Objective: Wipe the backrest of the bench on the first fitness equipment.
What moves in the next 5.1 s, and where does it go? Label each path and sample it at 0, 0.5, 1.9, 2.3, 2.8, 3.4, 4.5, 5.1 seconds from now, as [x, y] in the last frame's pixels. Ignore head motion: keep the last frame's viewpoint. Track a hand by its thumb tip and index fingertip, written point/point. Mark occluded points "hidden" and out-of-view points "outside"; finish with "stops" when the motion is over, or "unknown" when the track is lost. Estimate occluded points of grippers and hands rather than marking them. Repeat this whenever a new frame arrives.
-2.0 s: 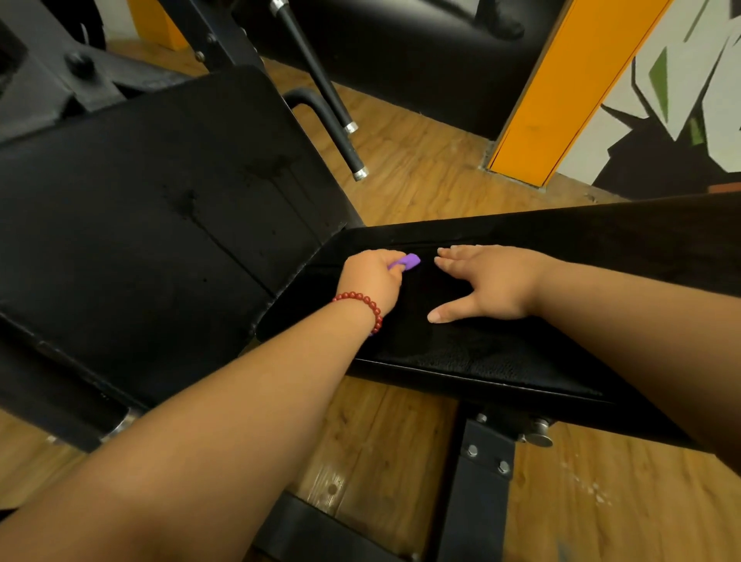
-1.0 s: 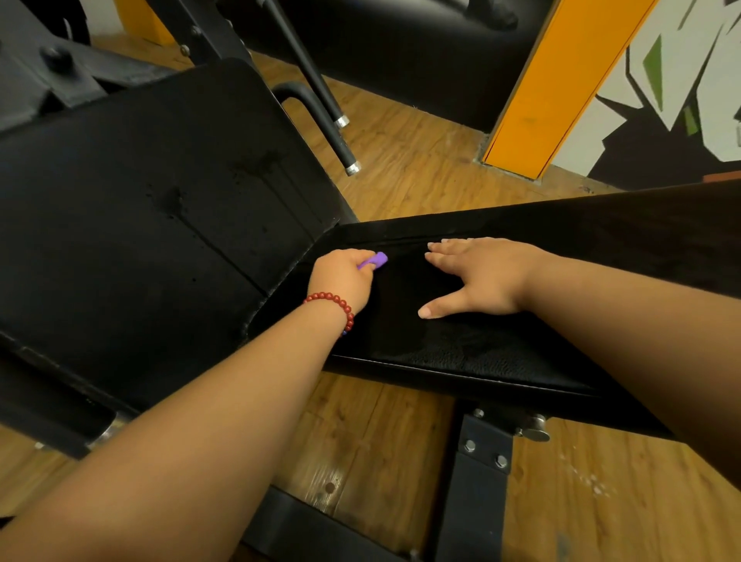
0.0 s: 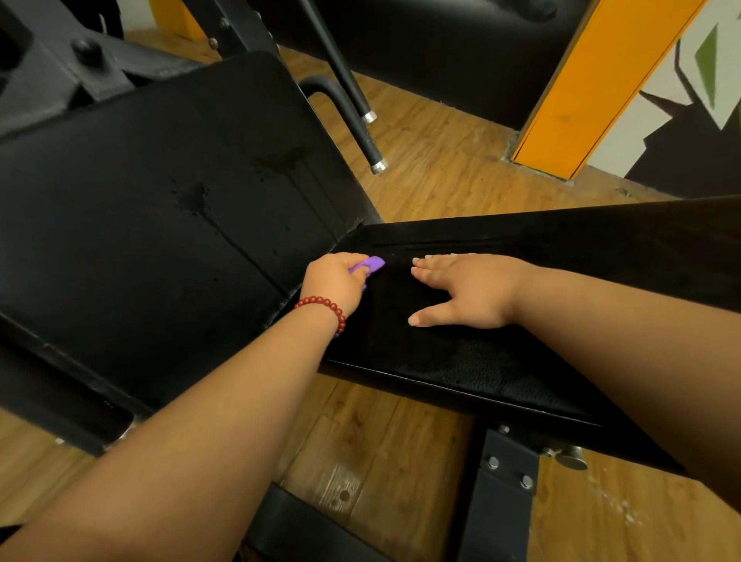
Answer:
purple and black cleaning cloth: [370, 265] [356, 267] [339, 261] [335, 259] [349, 251] [356, 237] [368, 229] [366, 242]
left hand: [365, 262]/[368, 251] [351, 264]/[356, 253] [333, 258]/[337, 249] [330, 258]/[334, 248] [344, 246]/[351, 237] [351, 231]/[361, 228] [363, 226]/[371, 220] [359, 240]/[366, 229]
right hand: [408, 317]/[406, 264] [399, 319]/[401, 263] [386, 316]/[379, 269] [386, 314]/[378, 270] [385, 313]/[375, 266] [370, 293]/[377, 249] [363, 292]/[379, 240] [361, 289]/[378, 240]

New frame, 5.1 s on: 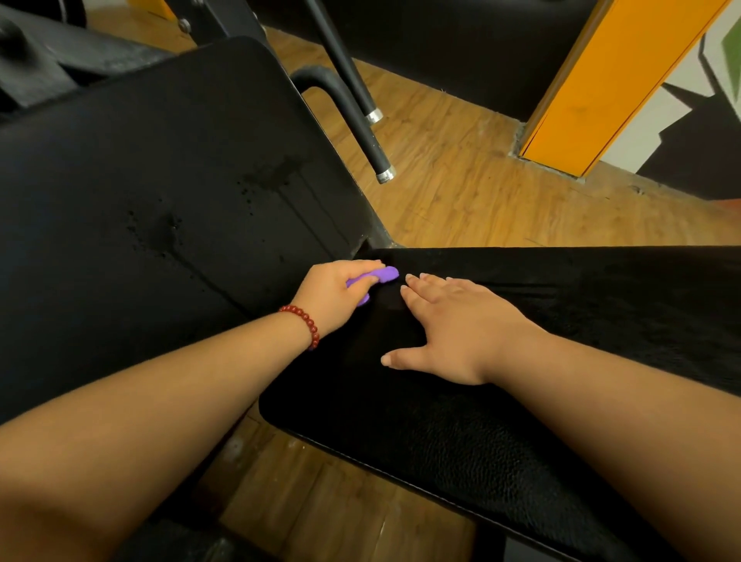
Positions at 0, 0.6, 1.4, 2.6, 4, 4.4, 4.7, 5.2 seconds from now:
purple and black cleaning cloth: [379, 276] [380, 278] [404, 251] [387, 276] [411, 291] [426, 257] [428, 261] [419, 278]
left hand: [371, 275]/[378, 259] [374, 279]/[383, 262] [400, 245]/[411, 237] [397, 277]/[406, 265] [419, 290]/[430, 280] [433, 255]/[441, 248] [432, 254]/[441, 250] [420, 272]/[430, 263]
right hand: [381, 353]/[396, 280] [379, 353]/[395, 278] [380, 352]/[395, 278] [380, 353]/[396, 280] [430, 330]/[454, 262] stops

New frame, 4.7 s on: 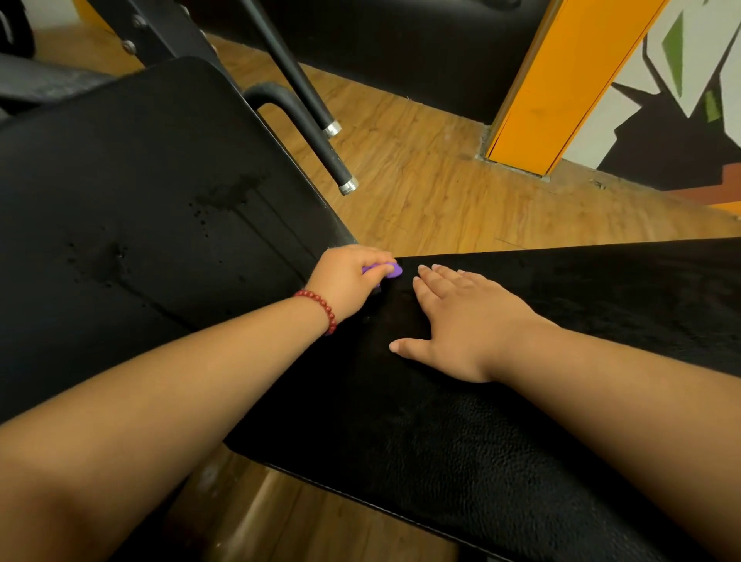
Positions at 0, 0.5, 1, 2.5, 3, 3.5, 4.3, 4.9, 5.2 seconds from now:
purple and black cleaning cloth: [389, 271] [380, 289] [369, 323] [424, 290] [431, 274] [431, 271] [411, 286] [408, 295] [418, 310]
left hand: [392, 264]/[401, 259] [381, 283]/[391, 273] [371, 322]/[386, 308] [428, 287]/[439, 281] [433, 272]/[446, 264] [438, 271]/[448, 263] [415, 282]/[423, 245] [415, 300]/[408, 279] [412, 302]/[403, 292]
right hand: [388, 338]/[410, 269] [388, 338]/[410, 269] [386, 339]/[409, 269] [437, 348]/[447, 267] [437, 346]/[447, 266] [437, 345]/[447, 265] [433, 343]/[443, 261] [414, 299]/[396, 269] [430, 322]/[421, 292]

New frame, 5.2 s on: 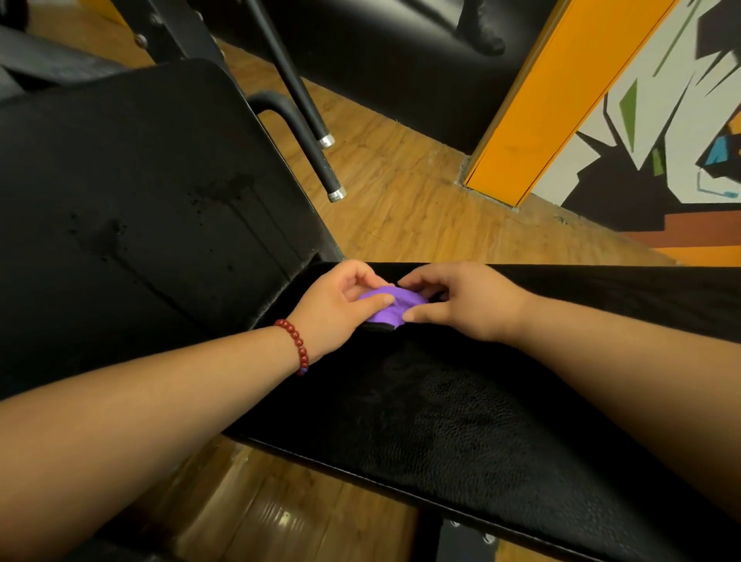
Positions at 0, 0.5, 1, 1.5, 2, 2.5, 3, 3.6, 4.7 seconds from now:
purple and black cleaning cloth: [393, 306] [405, 310] [416, 309] [422, 307] [421, 309] [431, 281] [418, 280] [430, 278] [447, 294]
left hand: [388, 299]/[381, 289] [390, 300]/[394, 280] [370, 290]/[382, 276] [373, 292]/[381, 279] [372, 293]/[381, 279] [374, 295]/[383, 280] [375, 295]/[383, 278] [382, 301]/[386, 271] [392, 300]/[393, 271]
right hand: [402, 316]/[396, 291] [397, 314]/[401, 295] [406, 322]/[383, 283] [409, 316]/[395, 293] [417, 320]/[399, 304] [404, 296]/[404, 282] [419, 282]/[405, 265] [420, 287]/[408, 271] [451, 300]/[430, 284]

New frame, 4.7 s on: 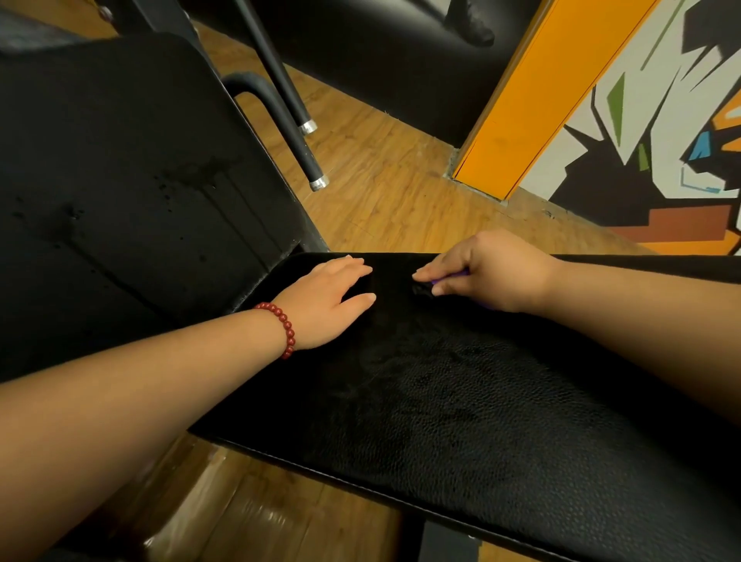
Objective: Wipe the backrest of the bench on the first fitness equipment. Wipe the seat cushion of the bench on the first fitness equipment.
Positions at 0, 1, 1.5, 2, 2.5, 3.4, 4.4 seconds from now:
purple and black cleaning cloth: [430, 285] [467, 268] [477, 292] [498, 385] outside outside hidden
left hand: [373, 291]/[375, 261] [411, 298]/[407, 262] [404, 302]/[401, 267] [434, 386]/[414, 329] [525, 483]/[480, 402] outside unknown
right hand: [434, 291]/[413, 274] [474, 275]/[455, 258] [482, 297]/[459, 273] [510, 388]/[479, 350] outside/[653, 473] outside unknown

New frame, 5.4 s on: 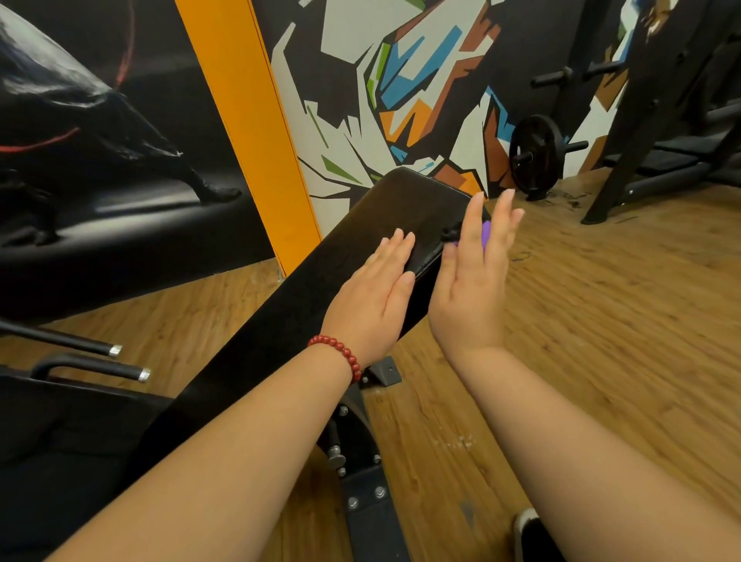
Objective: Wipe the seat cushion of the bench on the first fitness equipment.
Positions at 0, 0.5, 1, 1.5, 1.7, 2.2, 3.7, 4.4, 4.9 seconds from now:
purple and black cleaning cloth: [478, 235] [479, 226] [479, 228] [466, 241] [455, 253] [433, 266] [400, 310] [407, 303] [400, 307]
left hand: [408, 269]/[410, 230] [404, 271]/[408, 234] [396, 296]/[398, 250] [391, 294]/[397, 253] [386, 295]/[396, 253] [382, 305]/[384, 260] [362, 332]/[358, 283] [346, 349]/[338, 300] [339, 352]/[332, 306]
right hand: [451, 241]/[480, 190] [454, 230]/[486, 183] [459, 232]/[490, 188] [442, 248]/[471, 200] [436, 259]/[463, 209] [422, 269]/[446, 215] [390, 316]/[395, 263] [405, 309]/[387, 261] [397, 310]/[390, 261]

